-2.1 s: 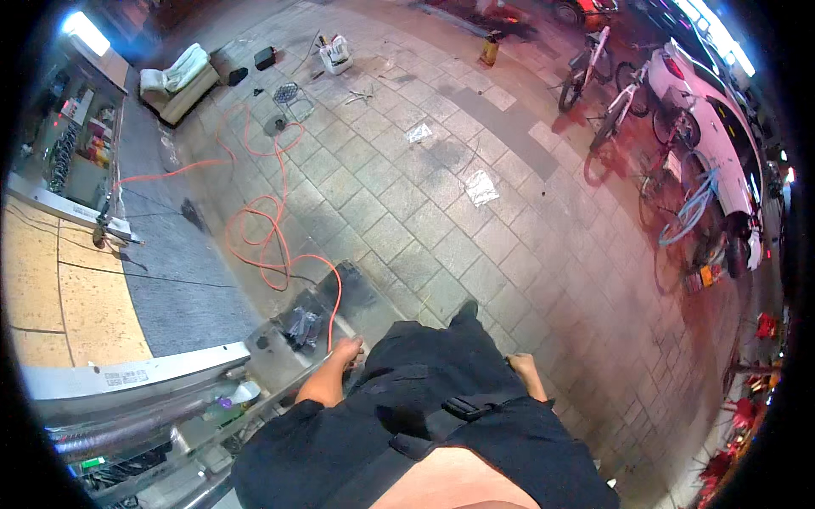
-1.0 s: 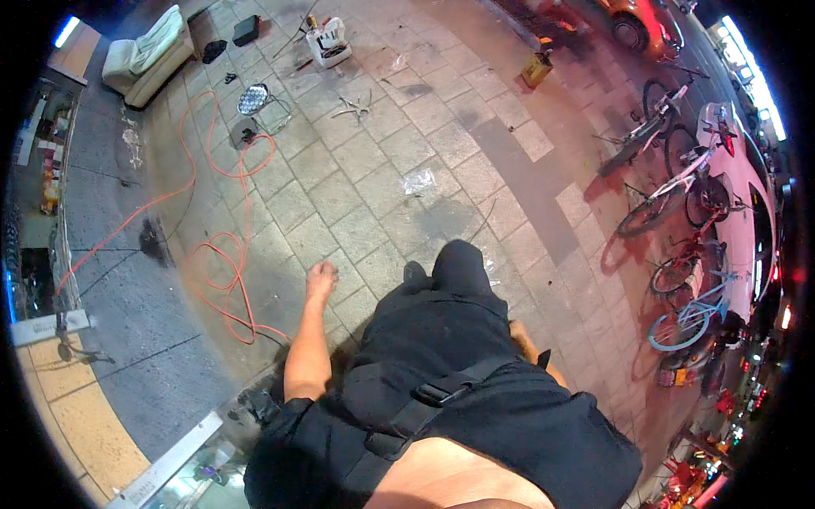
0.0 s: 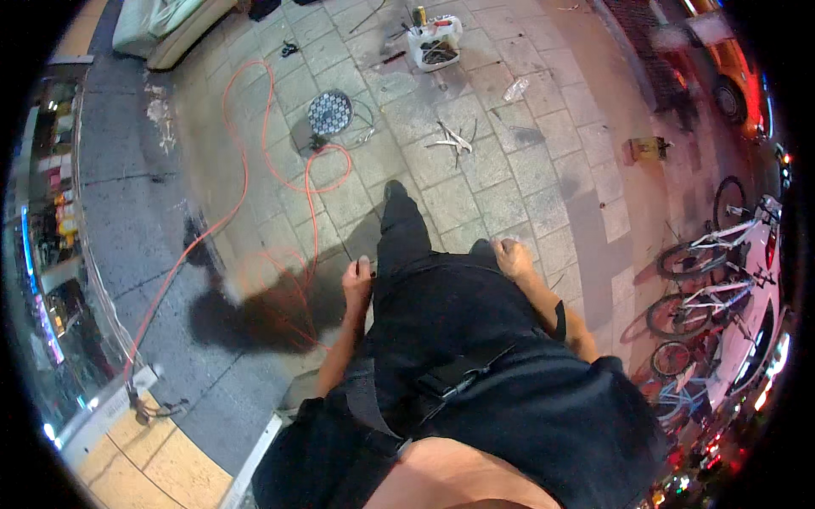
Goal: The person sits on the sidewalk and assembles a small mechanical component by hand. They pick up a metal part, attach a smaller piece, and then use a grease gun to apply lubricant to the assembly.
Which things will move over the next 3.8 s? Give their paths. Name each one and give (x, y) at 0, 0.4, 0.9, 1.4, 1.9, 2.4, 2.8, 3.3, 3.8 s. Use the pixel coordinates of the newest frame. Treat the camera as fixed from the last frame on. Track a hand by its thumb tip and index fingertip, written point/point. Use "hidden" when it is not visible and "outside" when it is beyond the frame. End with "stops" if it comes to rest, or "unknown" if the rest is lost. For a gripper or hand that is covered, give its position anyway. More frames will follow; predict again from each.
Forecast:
small stool with round patterned seat: (330, 113) (330, 113) (330, 113) (331, 107) (372, 153) (402, 148) stops
left hand: (366, 260)/(366, 267) (392, 194)/(387, 198) (353, 109)/(352, 128) (337, 122)/(343, 117) (346, 107)/(347, 103) (385, 96)/(382, 96) (435, 63)/(433, 63) (492, 120)/(494, 118) (475, 123)/(476, 122)
right hand: (493, 241)/(502, 251) (479, 231)/(471, 251) (448, 193)/(443, 214) (461, 145)/(453, 149) (464, 127)/(466, 136) (478, 135)/(479, 144) (489, 126)/(493, 135) (500, 142)/(502, 149) (499, 137)/(503, 143)

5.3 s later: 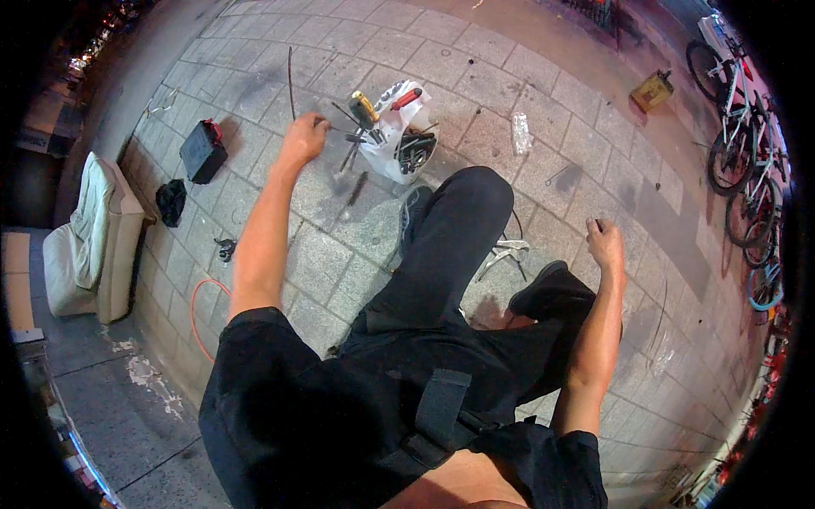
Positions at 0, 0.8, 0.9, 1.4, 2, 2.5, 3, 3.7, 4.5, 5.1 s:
small dark-handled screwdriver: (335, 129) (357, 127) (358, 126) hidden hidden hidden hidden hidden hidden hidden
thin metal ring wrench: (555, 177) (555, 177) (555, 177) (555, 177) (555, 177) (555, 177) (555, 177) (558, 174) (543, 97) (357, 78)
dark threaded bearing cup: hidden (596, 213) (603, 215) (614, 218) (613, 244) (606, 239) hidden hidden (612, 214) hidden
left hand: (328, 125)/(323, 121) (355, 132)/(350, 117) (354, 134)/(345, 118) (529, 114)/(522, 102) (485, 267)/(484, 245) (480, 266)/(478, 253) (510, 237)/(503, 233) (541, 189)/(530, 181) (524, 77)/(523, 75) (348, 78)/(346, 72)
right hand: (591, 221)/(594, 227) (592, 213)/(593, 216) (597, 214)/(599, 218) (610, 219)/(611, 219) (613, 244)/(612, 254) (606, 240)/(608, 252) (597, 256)/(601, 259) (602, 245)/(610, 245) (609, 214)/(612, 218) (625, 237)/(625, 248)

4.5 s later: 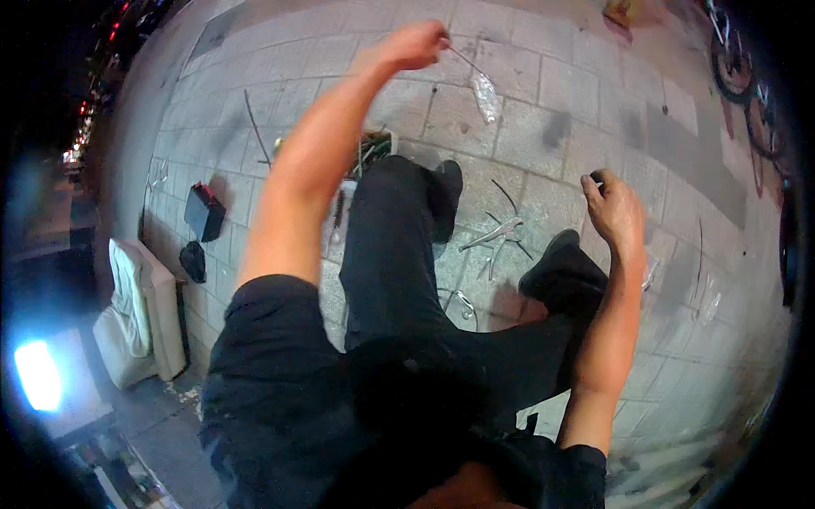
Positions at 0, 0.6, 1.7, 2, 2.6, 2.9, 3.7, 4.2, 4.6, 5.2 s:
white plastic jug tool caddy: (363, 158) (363, 158) (363, 158) (363, 158) (352, 149) (353, 165) (448, 125) (513, 117) stops
thin metal ring wrench: (466, 61) (254, 140) (287, 119) (315, 102) hidden hidden hidden hidden hidden hidden
left hand: (444, 45)/(444, 41) (264, 130)/(264, 124) (301, 125)/(302, 121) (325, 123)/(328, 116) (341, 125)/(334, 131) (348, 153)/(345, 155) (461, 115)/(459, 114) (574, 139)/(577, 133) (604, 127)/(604, 111) (353, 301)/(355, 302)
right hand: (590, 182)/(598, 182) (625, 197)/(630, 209) (616, 195)/(621, 212) (612, 196)/(617, 211) (595, 189)/(604, 203) (599, 194)/(607, 204) (599, 201)/(607, 207) (594, 192)/(601, 197) (593, 190)/(602, 194) (626, 209)/(631, 220)

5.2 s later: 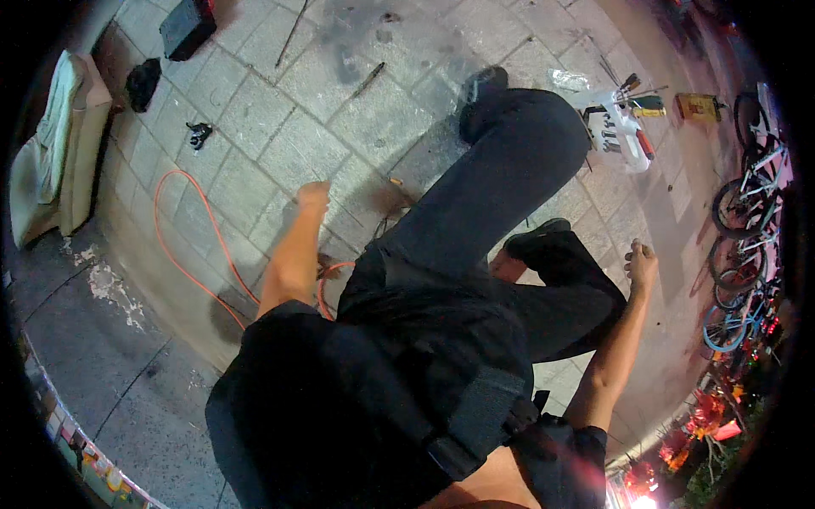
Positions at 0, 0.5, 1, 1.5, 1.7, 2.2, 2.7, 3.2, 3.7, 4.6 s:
metal axle spindle: (368, 80) (368, 80) (368, 80) (368, 80) (368, 80) (368, 80) (368, 80) (368, 80) (365, 84) (417, 97)
small metal bearing ring: hidden (374, 154) hidden hidden hidden hidden (438, 81) (376, 127) (386, 125) (406, 121)
small metal bearing ring: outside outside outside outside outside outside (446, 75) (382, 126) hidden hidden
left hand: (329, 183)/(327, 185) (382, 155)/(369, 153) (380, 159)/(369, 152) (429, 33)/(425, 41) (447, 7)/(434, 10) (440, 5)/outside (431, 70)/(435, 75) (373, 110)/(380, 116) (362, 96)/(347, 94) (411, 100)/(409, 108)
right hand: (636, 238)/(631, 246) (627, 240)/(623, 252) (623, 253)/(619, 269) (620, 222)/(619, 239) (621, 218)/(619, 231) (624, 214)/(621, 228) (625, 205)/(622, 217) (619, 213)/(617, 223) (616, 213)/(615, 227) (622, 217)/(619, 231)

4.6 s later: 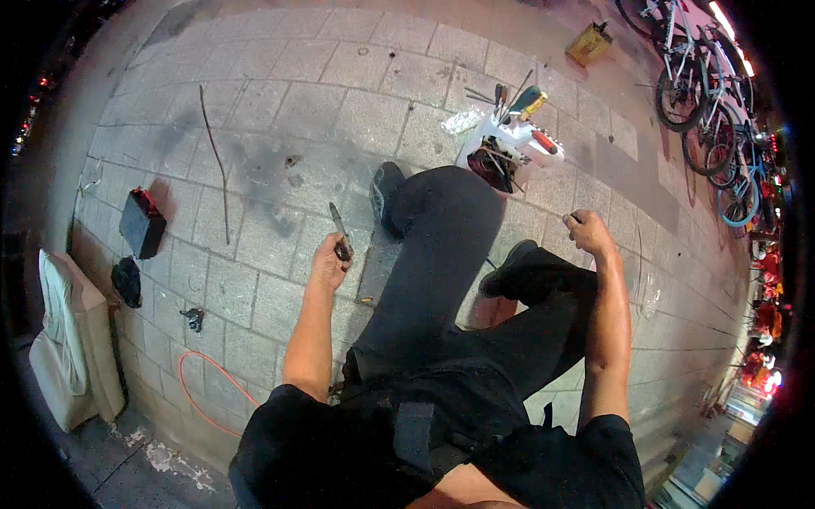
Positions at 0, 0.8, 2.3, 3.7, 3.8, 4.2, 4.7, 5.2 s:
metal axle spindle: (340, 229) (157, 252) (201, 209) (244, 137) (245, 135) (254, 138) (276, 149) (328, 181)
small metal bearing ring: (343, 252) (174, 275) (247, 158) (221, 133) (222, 130) (234, 131) (255, 135) hidden
small metal bearing ring: hidden hidden hidden hidden hidden (278, 172) (305, 193) (349, 132)
left hand: (337, 233)/(339, 240) (153, 261)/(160, 265) (214, 229)/(210, 226) (244, 145)/(256, 145) (243, 143)/(254, 142) (255, 150)/(261, 147) (269, 147)/(276, 149) (331, 197)/(327, 204)
right hand: (566, 217)/(573, 228) (421, 156)/(427, 153) (249, 147)/(255, 158) (254, 180)/(264, 171) (253, 176)/(261, 165) (276, 178)/(272, 181) (308, 194)/(307, 193) (351, 125)/(340, 132)

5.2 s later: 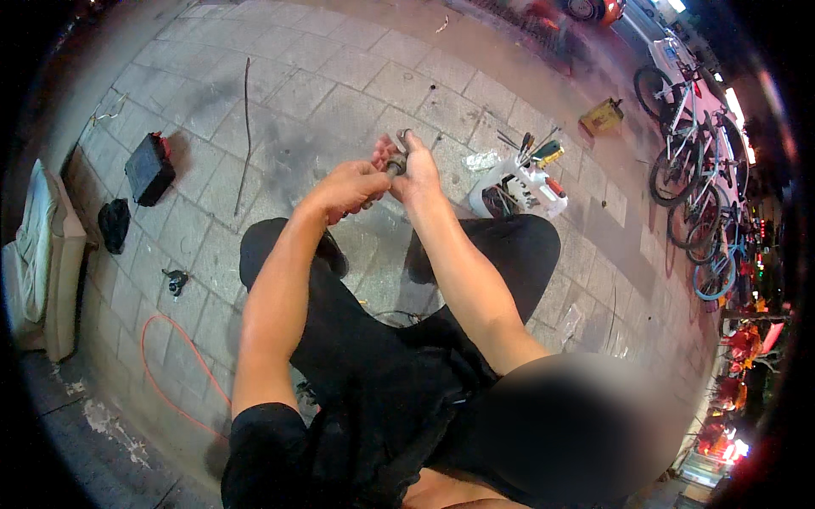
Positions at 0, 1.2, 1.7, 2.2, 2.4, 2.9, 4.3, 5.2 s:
metal axle spindle: (386, 169) (399, 145) (408, 148) (410, 155) (406, 158) (407, 160) (338, 118) (312, 155)
small metal bearing ring: (405, 137) (419, 122) (415, 140) (416, 150) (416, 150) (417, 153) hidden hidden
dark threaded bearing cup: hidden hidden (460, 174) (441, 127) (435, 129) (432, 143) (329, 96) (305, 139)
left hand: (387, 183)/(380, 189) (383, 166)/(382, 168) (391, 168)/(390, 170) (392, 173)/(391, 176) (391, 173)/(390, 176) (394, 175)/(390, 180) (332, 124)/(326, 100) (315, 147)/(306, 138)
right hand: (410, 131)/(397, 134) (433, 127)/(424, 118) (445, 132)/(431, 137) (457, 115)/(431, 105) (451, 115)/(426, 105) (442, 128)/(419, 102) (349, 176)/(348, 177) (330, 179)/(342, 166)

